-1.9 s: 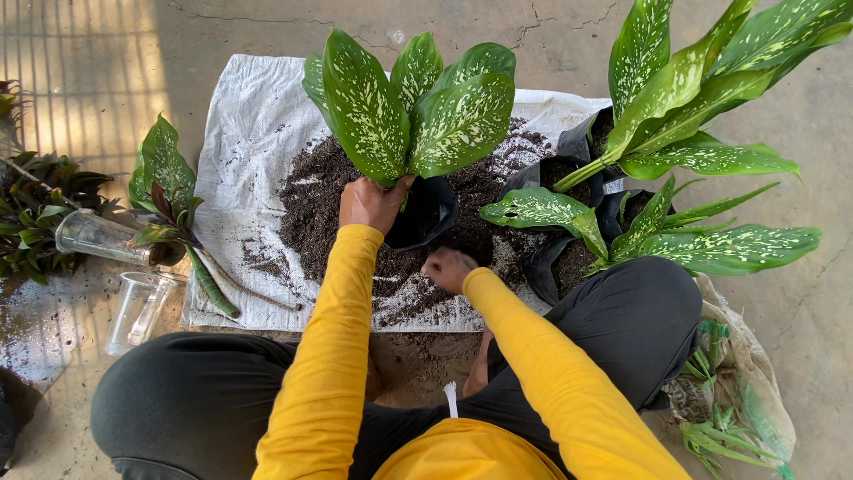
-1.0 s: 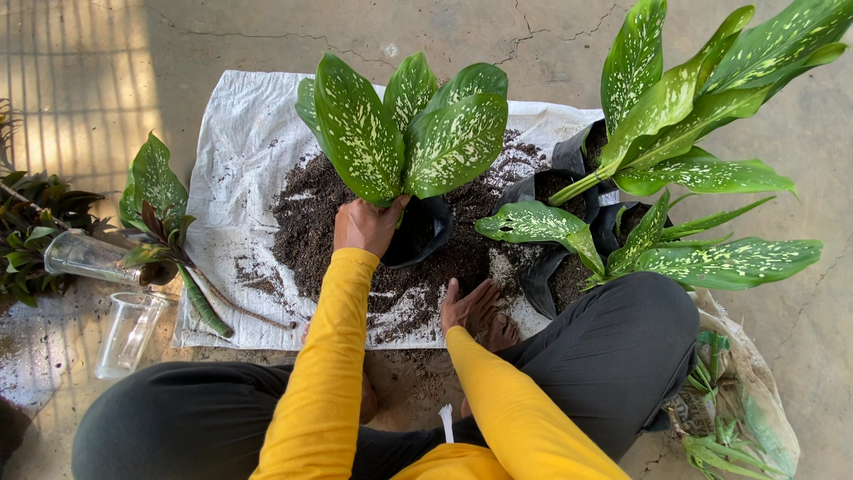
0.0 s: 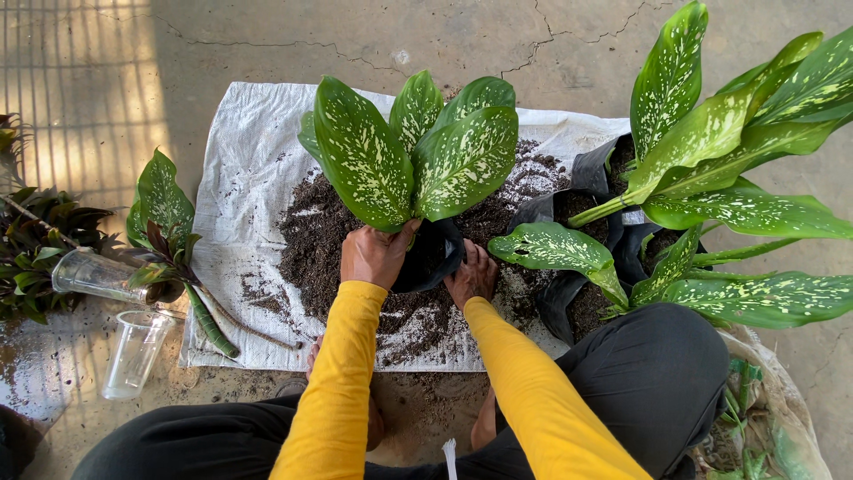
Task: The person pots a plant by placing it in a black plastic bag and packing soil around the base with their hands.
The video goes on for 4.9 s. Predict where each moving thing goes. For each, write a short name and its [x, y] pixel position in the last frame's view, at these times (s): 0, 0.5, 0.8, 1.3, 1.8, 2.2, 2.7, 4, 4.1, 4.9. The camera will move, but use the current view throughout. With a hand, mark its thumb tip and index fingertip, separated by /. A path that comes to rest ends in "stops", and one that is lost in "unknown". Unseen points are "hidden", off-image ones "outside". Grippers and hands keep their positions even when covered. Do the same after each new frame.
dieffenbachia cutting with broad speckled leaves: [405, 156] [411, 160] [418, 163] [420, 163] [419, 158] [421, 161] [423, 159] [417, 156] [417, 156] [422, 165]
handful of dark soil: hidden [479, 271] [485, 263] [472, 253] [437, 253] [431, 241] [429, 235] hidden hidden hidden
left hand: [417, 218]/[384, 253] [414, 223]/[380, 254] [417, 229]/[387, 259] [422, 221]/[397, 247] [420, 218]/[397, 241] [423, 217]/[398, 244] [420, 218]/[394, 240] [419, 216]/[394, 239] [419, 216]/[396, 239] [417, 229]/[389, 256]
right hand: [443, 265]/[454, 250] [453, 266]/[462, 263] [473, 247]/[481, 247] [466, 232]/[477, 233] [425, 230]/[433, 230] [426, 223]/[422, 227] [421, 210]/[421, 216] stops

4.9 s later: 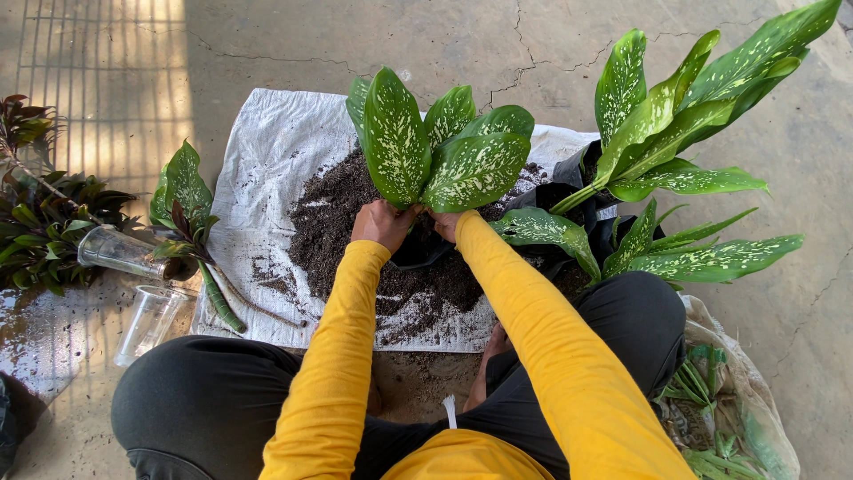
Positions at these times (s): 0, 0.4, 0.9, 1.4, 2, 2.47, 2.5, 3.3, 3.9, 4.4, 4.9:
right hand: [428, 202]/[424, 205] [429, 200]/[424, 203] [430, 196]/[424, 198] [433, 201]/[425, 202] [419, 225]/[413, 216] [412, 257]/[413, 252] [406, 255]/[408, 256] [391, 265]/[391, 260] [407, 260]/[396, 251] [409, 261]/[409, 265] [427, 239]/[421, 234]

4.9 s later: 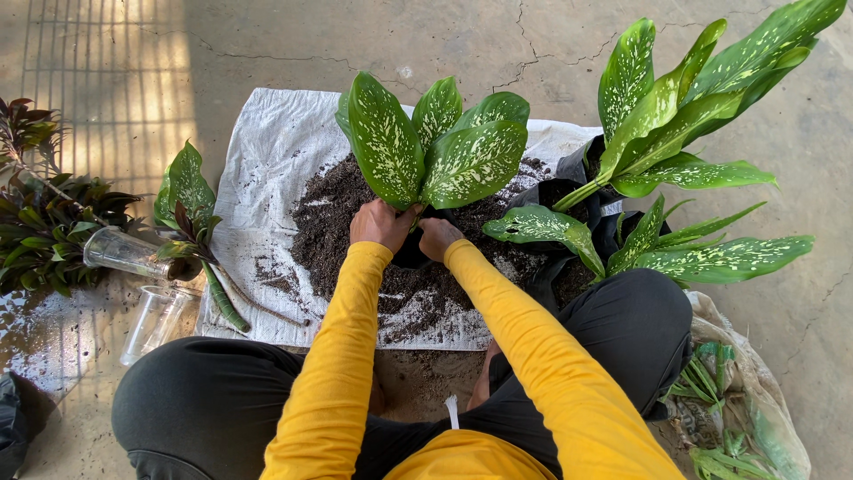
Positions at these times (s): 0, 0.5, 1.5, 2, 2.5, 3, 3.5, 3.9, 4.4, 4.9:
dieffenbachia cutting with broad speckled leaves: [422, 144] [422, 143] [427, 144] [442, 152] [435, 148] [431, 147] [427, 146] stops
right hand: [425, 237]/[421, 231] [414, 232]/[413, 230] [423, 258]/[416, 246] [401, 261]/[395, 256] [409, 267]/[417, 274] [408, 248]/[415, 264] [403, 288]/[414, 270] [394, 280]/[415, 253] [418, 250]/[420, 245] [412, 238]/[423, 241]

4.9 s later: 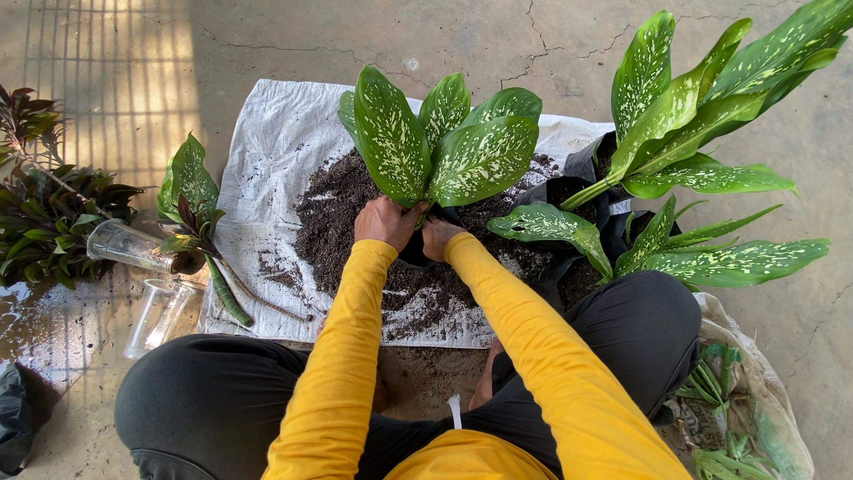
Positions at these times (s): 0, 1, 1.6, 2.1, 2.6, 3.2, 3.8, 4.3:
right hand: [416, 235]/[427, 237] [416, 250]/[421, 229] [429, 263]/[423, 246] [420, 248]/[426, 251] [419, 260]/[428, 240] [397, 260]/[396, 257] [394, 261]/[396, 262] [444, 278]/[447, 281]

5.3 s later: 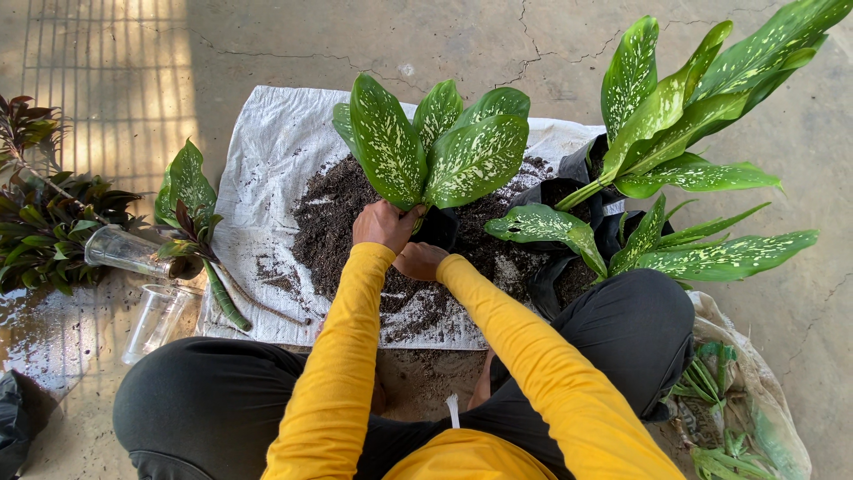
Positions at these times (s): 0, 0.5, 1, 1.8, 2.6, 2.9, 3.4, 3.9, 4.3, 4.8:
right hand: [396, 256]/[407, 267] [396, 284]/[403, 266] [411, 280]/[417, 256] [423, 270]/[419, 248] [416, 252]/[413, 249] [486, 228]/[484, 244] [437, 288]/[483, 268] [442, 265]/[479, 240] [444, 236]/[467, 208] [450, 251]/[456, 236]

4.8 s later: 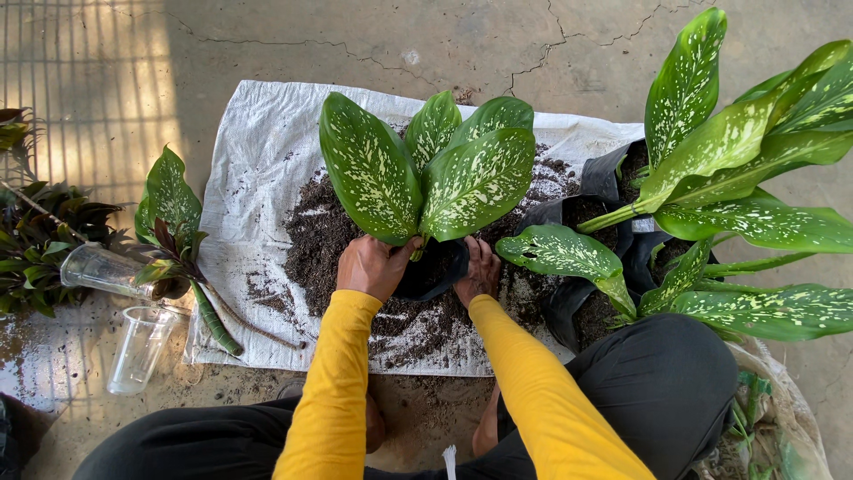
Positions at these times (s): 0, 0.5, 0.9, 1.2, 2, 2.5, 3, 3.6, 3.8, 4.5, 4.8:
handful of dark soil: hidden [476, 262] [476, 240] [464, 252] [439, 262] [437, 258] [439, 254] [435, 246] hidden hidden hidden
right hand: [456, 265]/[463, 249] [466, 265]/[471, 252] [469, 217]/[488, 214] [450, 225]/[454, 218] [428, 241]/[427, 241] [431, 249]/[435, 233] [428, 243]/[447, 222] [433, 238]/[437, 223] [427, 236]/[433, 220] [431, 234]/[432, 223] [437, 234]/[437, 226]

